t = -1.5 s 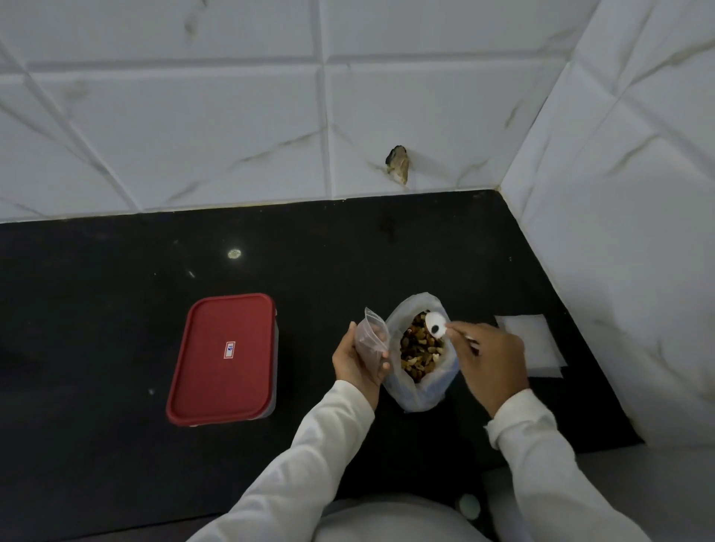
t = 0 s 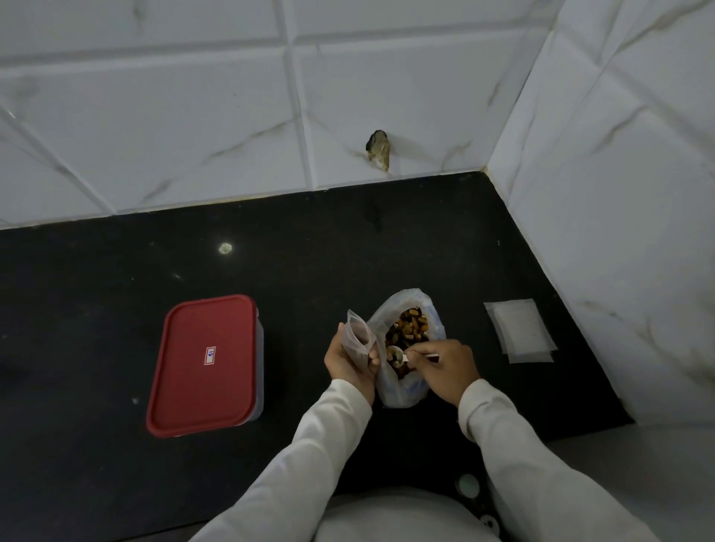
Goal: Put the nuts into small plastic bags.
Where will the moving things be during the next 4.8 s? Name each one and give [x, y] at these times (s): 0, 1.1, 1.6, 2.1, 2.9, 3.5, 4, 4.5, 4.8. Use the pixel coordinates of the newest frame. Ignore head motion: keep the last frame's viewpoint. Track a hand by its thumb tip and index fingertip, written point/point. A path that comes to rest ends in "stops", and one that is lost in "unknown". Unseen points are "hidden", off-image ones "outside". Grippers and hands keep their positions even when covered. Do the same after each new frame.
white plastic measuring spoon: [398, 356] [373, 323] [375, 315] [377, 306] [400, 357] stops
small clear zip bag: [359, 340] [357, 338] [359, 338] [358, 332] [347, 334] [341, 335] [355, 331] [357, 315] [351, 325]
left hand: [350, 324]/[365, 336] [341, 321]/[369, 325] [347, 318]/[375, 327] [343, 315]/[371, 321] [330, 319]/[352, 321] [321, 323]/[334, 331] [334, 320]/[340, 312] [336, 300]/[336, 303] [330, 295]/[333, 304]
right hand: [409, 356]/[401, 356] [397, 325]/[390, 321] unknown

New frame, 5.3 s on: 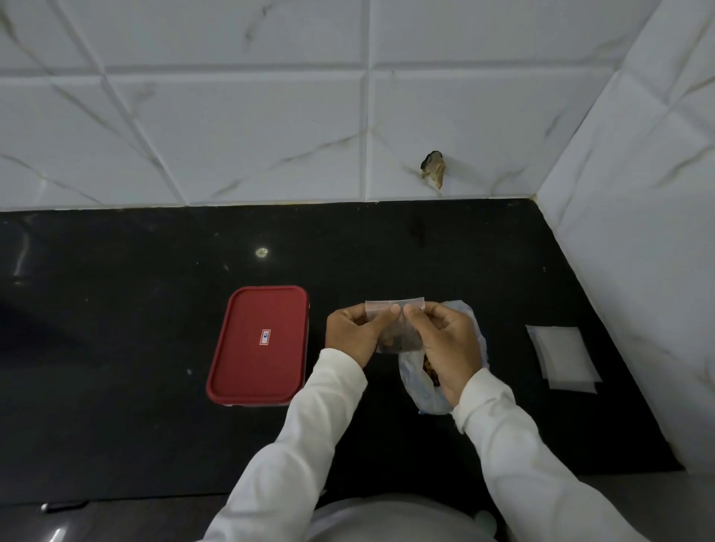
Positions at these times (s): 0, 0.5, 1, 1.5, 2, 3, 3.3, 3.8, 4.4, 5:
small clear zip bag: [395, 326] [400, 330] [397, 331] [397, 334] [396, 331] [395, 325] [379, 288] [373, 278] [367, 281] [367, 280]
left hand: [394, 310]/[392, 310] [387, 313]/[392, 312] [399, 314]/[398, 311] [391, 317]/[392, 319] [382, 307]/[392, 313] [381, 308]/[384, 312] [363, 276]/[366, 277] [360, 270]/[360, 270] [361, 279]/[338, 272] [567, 328]/[578, 311]
right hand: [412, 305]/[408, 309] [414, 306]/[410, 311] [402, 314]/[402, 316] [411, 314]/[411, 313] [404, 310]/[404, 311] [410, 308]/[411, 307] [392, 270]/[390, 274] [381, 267]/[382, 269] [385, 270]/[392, 262] [596, 339]/[593, 330]

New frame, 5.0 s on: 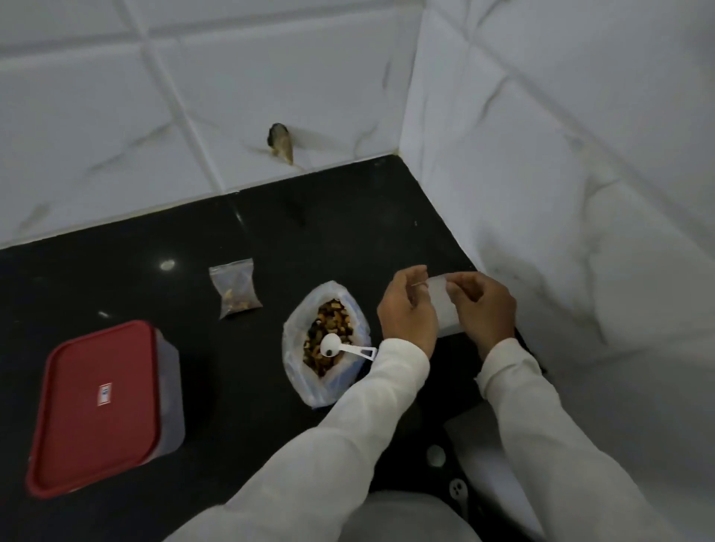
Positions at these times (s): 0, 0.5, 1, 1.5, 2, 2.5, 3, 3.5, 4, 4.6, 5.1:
small clear zip bag: [442, 303] [438, 301] [438, 302] [439, 296] [406, 250] [218, 306] [212, 316] [227, 322] [235, 324] [237, 315] [230, 322]
left hand: [419, 286]/[425, 267] [428, 308]/[423, 296] [426, 312]/[422, 300] [433, 310]/[428, 297] [386, 255]/[391, 253] [182, 296]/[192, 307] [192, 311]/[193, 317] [222, 320]/[211, 319] [227, 324]/[214, 318] [229, 314]/[210, 291] [186, 311]/[220, 301]
right hand: [451, 285]/[449, 277] [459, 310]/[466, 296] [463, 307]/[470, 291] [458, 305]/[461, 293] [423, 261]/[428, 257] [255, 317]/[251, 311] [226, 316]/[220, 300] [226, 328]/[231, 312] [235, 320]/[245, 294] [243, 315]/[248, 285] [227, 320]/[228, 292]

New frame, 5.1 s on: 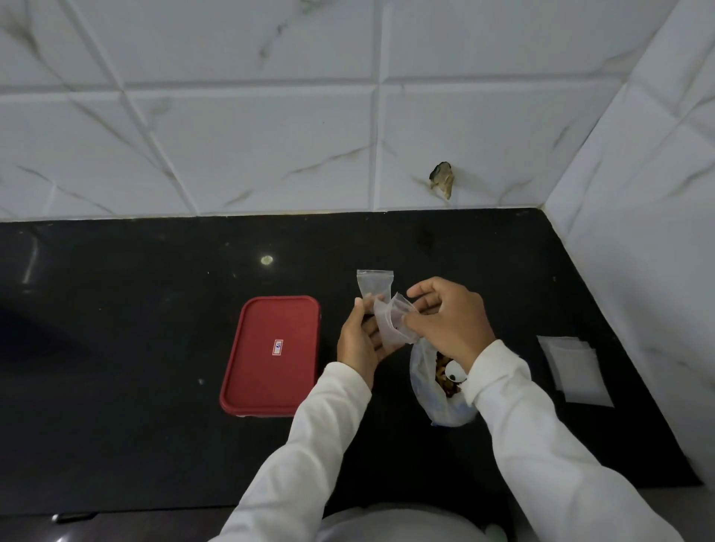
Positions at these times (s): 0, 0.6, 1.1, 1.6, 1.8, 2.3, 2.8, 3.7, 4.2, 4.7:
white plastic measuring spoon: [456, 372] [456, 372] [458, 371] [470, 349] [466, 343] [454, 346] [459, 364] [427, 343] [417, 339] [472, 347]
small clear zip bag: [394, 320] [394, 338] [399, 350] [409, 352] stops
left hand: [362, 299]/[385, 300] [385, 323]/[396, 325] [397, 346]/[408, 343] [407, 341]/[419, 343] [408, 336]/[424, 343] [403, 333]/[425, 342] [402, 335]/[422, 343] [391, 332]/[409, 341] stops
right hand: [404, 317]/[407, 293] [436, 298]/[438, 300] [466, 371]/[472, 371] [481, 354]/[478, 343] [475, 352]/[474, 340] [466, 353]/[459, 349] [475, 364]/[466, 359] [448, 349]/[435, 341] [452, 346]/[426, 346] [498, 364]/[483, 346]

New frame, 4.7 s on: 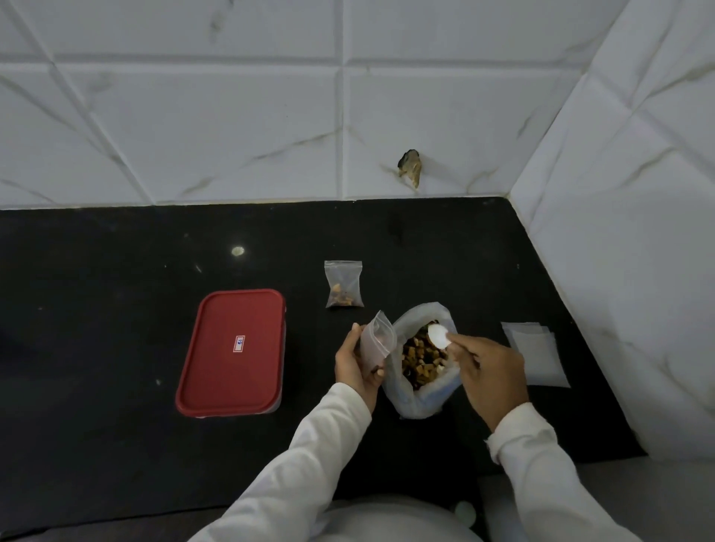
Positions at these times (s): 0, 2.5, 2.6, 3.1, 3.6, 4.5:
white plastic measuring spoon: [439, 336] [417, 322] [438, 326] [424, 363] [416, 371] [428, 330]
right hand: [463, 353]/[449, 336] [434, 349]/[428, 340] [454, 345]/[449, 332] [431, 369]/[426, 360] [431, 370]/[421, 365] [451, 339]/[442, 328]

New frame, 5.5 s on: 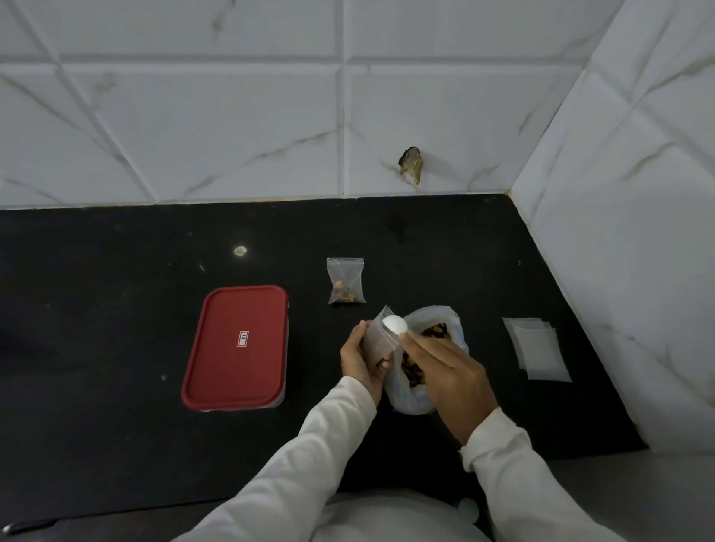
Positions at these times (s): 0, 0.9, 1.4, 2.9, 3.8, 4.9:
white plastic measuring spoon: [395, 326] [429, 348] hidden hidden hidden hidden
small clear zip bag: [380, 339] [375, 323] [370, 309] [387, 306] [385, 309] [373, 312]
left hand: [368, 323]/[385, 328] [357, 310]/[363, 308] [368, 301]/[357, 296] [376, 292]/[375, 294] [383, 288]/[379, 291] [378, 292]/[368, 290]
right hand: [428, 361]/[405, 338] [436, 335]/[439, 318] [396, 306]/[396, 307] [398, 286]/[401, 273] [394, 291]/[392, 291] [392, 295]/[392, 297]

